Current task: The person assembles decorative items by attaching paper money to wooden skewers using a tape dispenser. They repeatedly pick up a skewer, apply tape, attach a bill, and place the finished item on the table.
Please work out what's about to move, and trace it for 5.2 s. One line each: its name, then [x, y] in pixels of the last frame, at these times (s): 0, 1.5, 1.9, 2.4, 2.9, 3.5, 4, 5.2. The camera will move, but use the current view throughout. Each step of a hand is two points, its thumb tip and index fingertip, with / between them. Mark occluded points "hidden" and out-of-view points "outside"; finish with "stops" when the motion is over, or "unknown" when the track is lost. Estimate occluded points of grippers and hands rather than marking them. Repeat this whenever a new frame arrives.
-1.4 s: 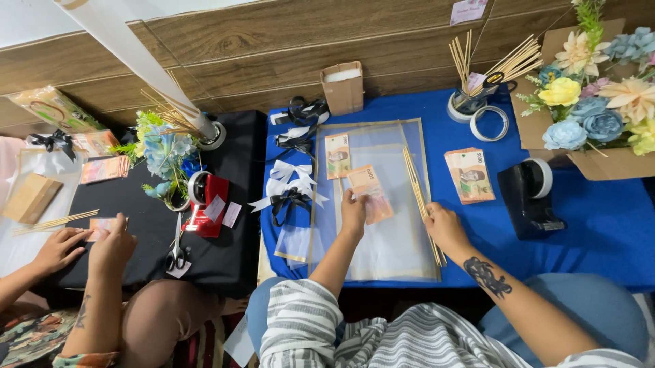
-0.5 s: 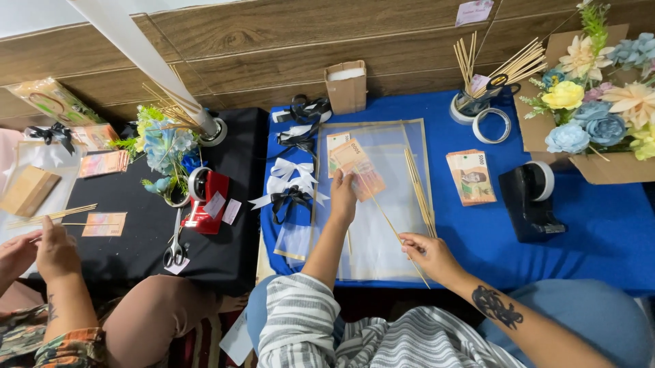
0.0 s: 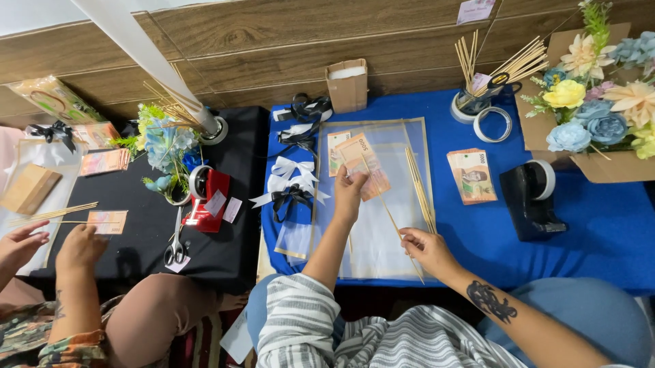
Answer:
orange banknote: [363, 167] [406, 181] [431, 194] [438, 190] [434, 186] [428, 178] [421, 172] [417, 168]
wooden skewer: [393, 222] [413, 238] [423, 245] [424, 238] [420, 233] [417, 228] [412, 223] [410, 222]
left hand: [369, 172]/[357, 160] [412, 197]/[407, 185] [431, 210]/[430, 202] [431, 220]/[432, 212] [425, 212]/[426, 213] [421, 207]/[421, 206] [417, 201]/[412, 207] [414, 199]/[411, 195]
right hand: [405, 244]/[399, 232] [419, 197]/[418, 196] [429, 189]/[433, 178] [439, 182]/[443, 171] [519, 182]/[517, 175] [554, 222]/[551, 219] [559, 233]/[565, 233] [418, 162]/[416, 162]

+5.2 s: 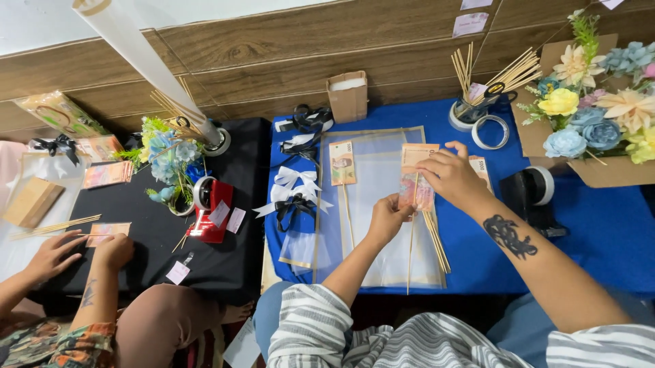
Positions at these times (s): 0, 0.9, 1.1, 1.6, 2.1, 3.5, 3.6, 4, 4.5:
orange banknote: [418, 176] [417, 176] [420, 176] [429, 163] [428, 165] [414, 162] stops
wooden skewer: [412, 229] [411, 229] [411, 229] [417, 216] [415, 218] [407, 215] stops
right hand: [419, 170]/[417, 170] [416, 168]/[418, 154] [412, 169]/[414, 164] [420, 155]/[426, 151] [476, 161]/[477, 152] [562, 240]/[565, 243] [563, 238]/[562, 242] [535, 252]/[536, 254] [426, 194]/[430, 195]

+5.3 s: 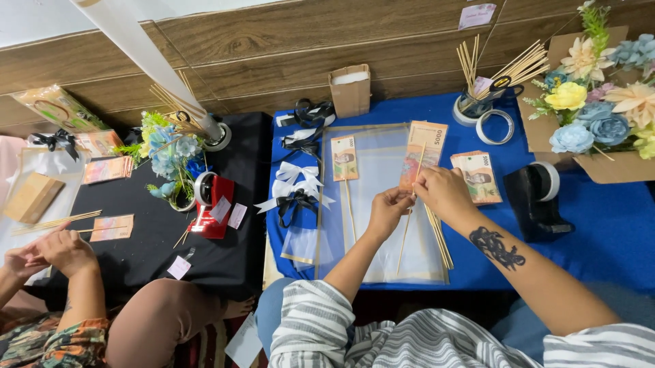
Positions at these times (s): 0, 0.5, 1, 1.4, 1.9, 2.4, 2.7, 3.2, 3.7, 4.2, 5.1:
orange banknote: [424, 153] [421, 154] [426, 156] [443, 142] [398, 141] [360, 159] stops
wooden skewer: [410, 210] [409, 210] [412, 211] [424, 199] [382, 189] [360, 206] hidden hidden hidden hidden hidden
orange banknote: [478, 178] [478, 178] [478, 178] [478, 178] [478, 178] [478, 178] [478, 178] [478, 178] [483, 176] [481, 175] [386, 186]
left hand: [416, 198]/[414, 193] [414, 197]/[413, 193] [416, 199]/[412, 189] [418, 221]/[426, 219] [382, 208]/[381, 206] [372, 195]/[355, 178] [379, 195]/[360, 174] [381, 190]/[360, 174] [395, 196]/[388, 184] [399, 196]/[397, 190] [379, 189]/[377, 181]
right hand: [414, 185]/[424, 190] [430, 169]/[455, 150] [412, 186]/[412, 181] [426, 168]/[426, 165] [468, 180]/[465, 177] [508, 173]/[495, 178] [507, 178]/[498, 182] [478, 207]/[471, 200] [484, 192]/[487, 194] [495, 177]/[498, 178] [430, 227]/[439, 228]

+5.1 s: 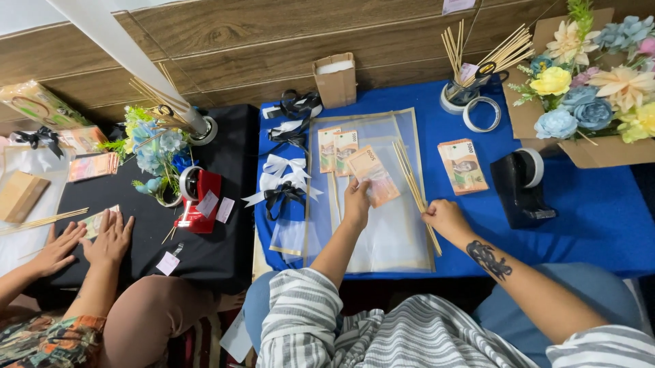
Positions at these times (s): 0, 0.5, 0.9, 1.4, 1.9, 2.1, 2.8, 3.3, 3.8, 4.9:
orange banknote: [372, 177] [368, 174] [365, 171] [365, 163] [385, 167] [395, 172] [404, 158] [410, 156] [409, 153] [400, 153]
wooden skewer: [417, 197] [419, 197] [406, 190] [393, 209] [400, 219] [402, 221] [406, 207] [403, 205] [402, 200] [398, 200]
left hand: [369, 180]/[367, 172] [362, 178]/[364, 173] [358, 177]/[360, 172] [367, 166]/[362, 157] [389, 174]/[379, 162] [400, 179]/[388, 163] [413, 191]/[407, 187] [412, 191]/[407, 180] [410, 188]/[407, 180] [404, 185]/[403, 188]
right hand: [421, 217]/[430, 218] [425, 215]/[432, 219] [419, 217]/[419, 218] [407, 230]/[403, 232] [413, 181]/[415, 169] [401, 161]/[409, 139] [404, 148]/[418, 119] [410, 147]/[426, 115] [412, 142]/[424, 109] [551, 210]/[547, 205]

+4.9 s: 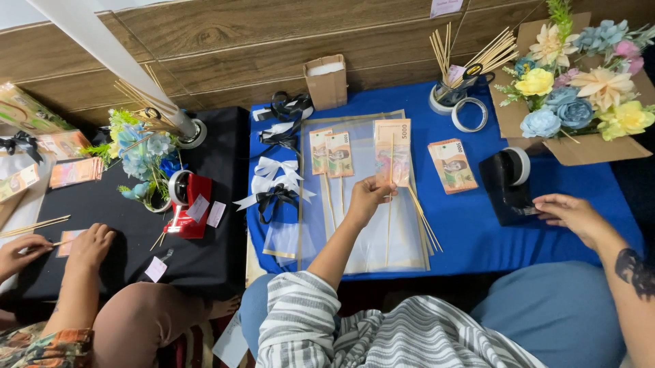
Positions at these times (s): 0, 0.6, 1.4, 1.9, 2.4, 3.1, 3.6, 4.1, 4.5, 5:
orange banknote: [392, 152] [393, 153] [390, 153] [406, 159] [416, 169] [416, 170] [418, 171] [427, 164] [417, 161] [405, 161]
wooden skewer: [390, 199] [390, 200] [389, 201] [398, 206] [404, 215] [404, 214] [405, 216] [410, 208] [403, 206] [396, 207]
left hand: [395, 184]/[394, 188] [396, 184]/[394, 187] [394, 184]/[392, 186] [403, 194]/[400, 187] [410, 203]/[409, 197] [408, 204]/[408, 199] [411, 204]/[410, 196] [414, 207]/[415, 194] [407, 203]/[409, 193] [397, 201]/[402, 195]
right hand: [537, 206]/[533, 201] [538, 213]/[543, 214] [534, 220]/[542, 221] [453, 172]/[451, 168] [422, 160]/[421, 159] [420, 157]/[424, 143] [415, 155]/[414, 151] [424, 156]/[428, 155] [469, 144]/[466, 142] [533, 203]/[529, 200]

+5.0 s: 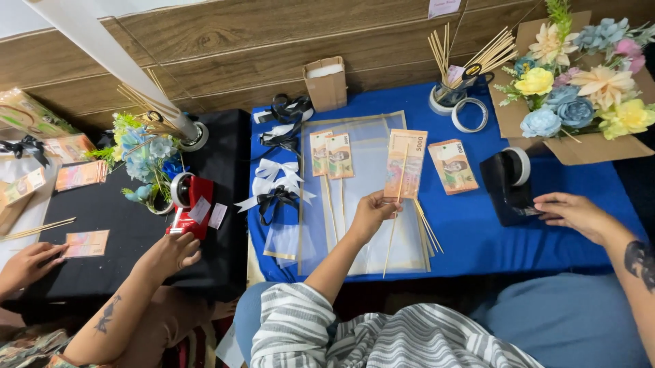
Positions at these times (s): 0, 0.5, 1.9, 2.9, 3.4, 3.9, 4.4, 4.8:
orange banknote: [405, 164] [396, 157] [377, 159] [379, 155] [388, 155] stops
wooden skewer: [396, 211] [390, 205] [381, 209] [383, 205] [388, 204] stops
left hand: [397, 204]/[402, 198] [392, 197]/[395, 191] [382, 199]/[382, 197] [384, 194]/[385, 192] [390, 199]/[388, 191] stops
right hand: [535, 206]/[531, 202] [536, 203]/[534, 203] [544, 215]/[542, 216] [522, 224]/[521, 228] [416, 188]/[417, 185] [394, 185]/[398, 183] [391, 185]/[398, 181] [394, 179]/[401, 167]

